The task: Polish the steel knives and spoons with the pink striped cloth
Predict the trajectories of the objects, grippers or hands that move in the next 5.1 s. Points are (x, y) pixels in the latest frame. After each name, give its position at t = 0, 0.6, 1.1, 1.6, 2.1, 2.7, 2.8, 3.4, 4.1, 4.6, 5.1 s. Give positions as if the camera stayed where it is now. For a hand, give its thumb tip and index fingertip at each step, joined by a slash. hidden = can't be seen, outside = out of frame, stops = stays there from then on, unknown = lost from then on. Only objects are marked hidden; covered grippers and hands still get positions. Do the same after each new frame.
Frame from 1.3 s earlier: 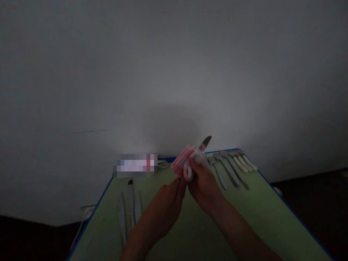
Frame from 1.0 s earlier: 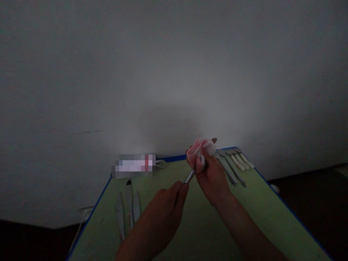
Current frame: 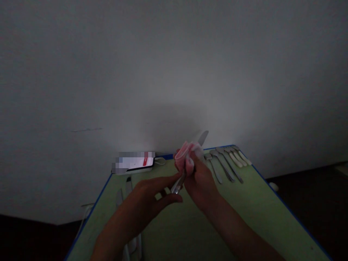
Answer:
steel table knife: (190, 161) (189, 162) (192, 166) (189, 165) (186, 164) (186, 172) (190, 170) (191, 165) (189, 161) (195, 156) (198, 156)
pink striped cloth: (188, 157) (186, 158) (192, 157) (186, 160) (181, 164) (200, 156) (196, 159) (185, 161) (176, 168) (178, 166) (183, 165)
left hand: (181, 198)/(184, 177) (173, 190)/(177, 178) (178, 199)/(174, 204) (181, 194)/(179, 195) (179, 190)/(176, 189) (167, 185)/(163, 199) (174, 183)/(170, 196) (179, 193)/(174, 189) (175, 190)/(175, 202) (174, 184)/(173, 194) (180, 179)/(180, 191)
right hand: (192, 151)/(187, 152) (192, 153)/(191, 151) (193, 150)/(190, 149) (187, 155)/(187, 153) (185, 155)/(182, 157) (210, 146)/(202, 146) (206, 149)/(196, 150) (196, 151)/(184, 153) (188, 158)/(179, 178) (192, 158)/(180, 172) (193, 158)/(180, 176)

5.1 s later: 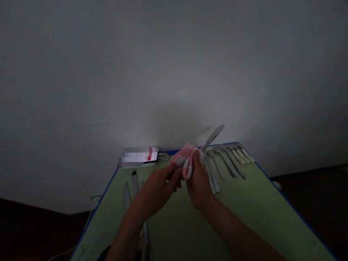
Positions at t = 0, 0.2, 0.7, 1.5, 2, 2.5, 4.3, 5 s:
steel table knife: (201, 151) (199, 152) (197, 153) (201, 166) (198, 152) (190, 159) (196, 162) (192, 160)
pink striped cloth: (186, 159) (186, 159) (189, 156) (211, 146) (188, 158) (194, 149) (200, 148) (189, 154)
left hand: (183, 171)/(183, 183) (186, 172)/(185, 185) (188, 175)/(183, 189) (184, 193)/(174, 208) (186, 175)/(186, 184) (177, 184)/(174, 193) (187, 186)/(181, 201) (179, 180)/(172, 189)
right hand: (196, 152)/(183, 169) (196, 151)/(185, 166) (196, 151)/(186, 161) (222, 138)/(215, 138) (194, 153)/(187, 163) (200, 144)/(195, 150) (212, 139)/(201, 140) (195, 150)/(187, 155)

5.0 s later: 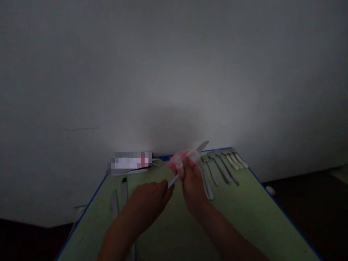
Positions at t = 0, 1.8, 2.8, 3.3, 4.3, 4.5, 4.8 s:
steel table knife: (185, 167) (183, 160) (188, 149) (153, 185) (153, 184) (151, 186) (153, 188)
pink striped cloth: (183, 161) (177, 163) (178, 164) (165, 199) (172, 196) (169, 198) (169, 196)
left hand: (171, 188)/(164, 198) (173, 184)/(169, 197) (159, 169)/(158, 176) (127, 152)/(137, 156) (120, 163)/(119, 179) (118, 163)/(116, 178) (127, 164)/(124, 181)
right hand: (189, 157)/(180, 161) (184, 159)/(177, 170) (182, 161)/(176, 176) (166, 200)/(172, 209) (173, 202)/(174, 199) (168, 208)/(172, 203) (168, 205)/(174, 198)

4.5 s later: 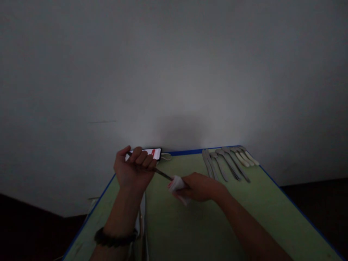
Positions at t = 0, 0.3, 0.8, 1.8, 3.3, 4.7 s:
steel table knife: (162, 173) (164, 174) (177, 166) (180, 154) (182, 151) (175, 170)
pink striped cloth: (178, 188) (178, 188) (179, 182) (181, 169) (181, 167) (184, 190)
left hand: (133, 148)/(130, 163) (141, 149)/(138, 165) (173, 130)/(169, 145) (179, 123)/(174, 135) (181, 120)/(176, 133) (167, 168)/(170, 175)
right hand: (177, 196)/(181, 194) (177, 195)/(182, 190) (177, 187)/(187, 185) (179, 174)/(186, 170) (179, 170)/(187, 167) (185, 189)/(184, 192)

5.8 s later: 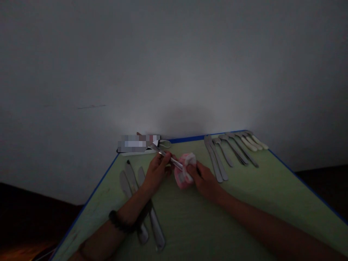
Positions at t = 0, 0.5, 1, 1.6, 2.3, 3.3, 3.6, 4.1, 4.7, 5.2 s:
steel table knife: (165, 154) (177, 163) (185, 174) (185, 171) (194, 163) (190, 165) (191, 163) (191, 172) (198, 154) (186, 155)
pink striped cloth: (185, 170) (201, 155) (199, 155) (193, 156) (201, 151) (188, 163) (188, 162) (196, 157) (203, 131) (179, 161)
left hand: (172, 155)/(171, 158) (183, 165)/(184, 165) (189, 177)/(188, 181) (189, 176)/(187, 179) (189, 183)/(188, 189) (182, 180)/(186, 188) (184, 183)/(184, 193) (187, 213)/(189, 200) (186, 195)/(190, 200) (186, 193)/(185, 199)
right hand: (189, 166)/(186, 169) (208, 152)/(201, 151) (200, 154)/(194, 157) (196, 157)/(190, 159) (204, 151)/(202, 151) (194, 168)/(192, 170) (192, 164)/(190, 166) (198, 154)/(196, 160) (208, 121)/(200, 126) (180, 154)/(173, 163)

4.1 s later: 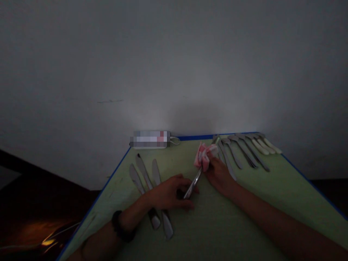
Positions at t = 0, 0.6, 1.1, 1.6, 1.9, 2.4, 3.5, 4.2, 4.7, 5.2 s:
steel table knife: (200, 170) (208, 153) (196, 152) (207, 156) (205, 154) (204, 147) (205, 148) (199, 155) stops
pink striped cloth: (205, 155) (215, 130) (189, 157) (213, 135) (213, 137) (193, 155) (193, 159) (199, 149) (197, 147) (203, 141)
left hand: (195, 208)/(197, 196) (195, 191)/(198, 196) (195, 189)/(193, 195) (194, 193)/(197, 192) (191, 185)/(197, 188) (185, 173)/(184, 181) (189, 174)/(190, 182) (191, 178)/(186, 191) stops
right hand: (208, 153)/(205, 158) (221, 120)/(212, 125) (191, 151)/(183, 159) (225, 125)/(210, 131) (217, 129)/(210, 134) (196, 153)/(189, 158) (196, 155)/(193, 166) (201, 145)/(199, 156) (199, 142)/(199, 158) (205, 134)/(206, 149)

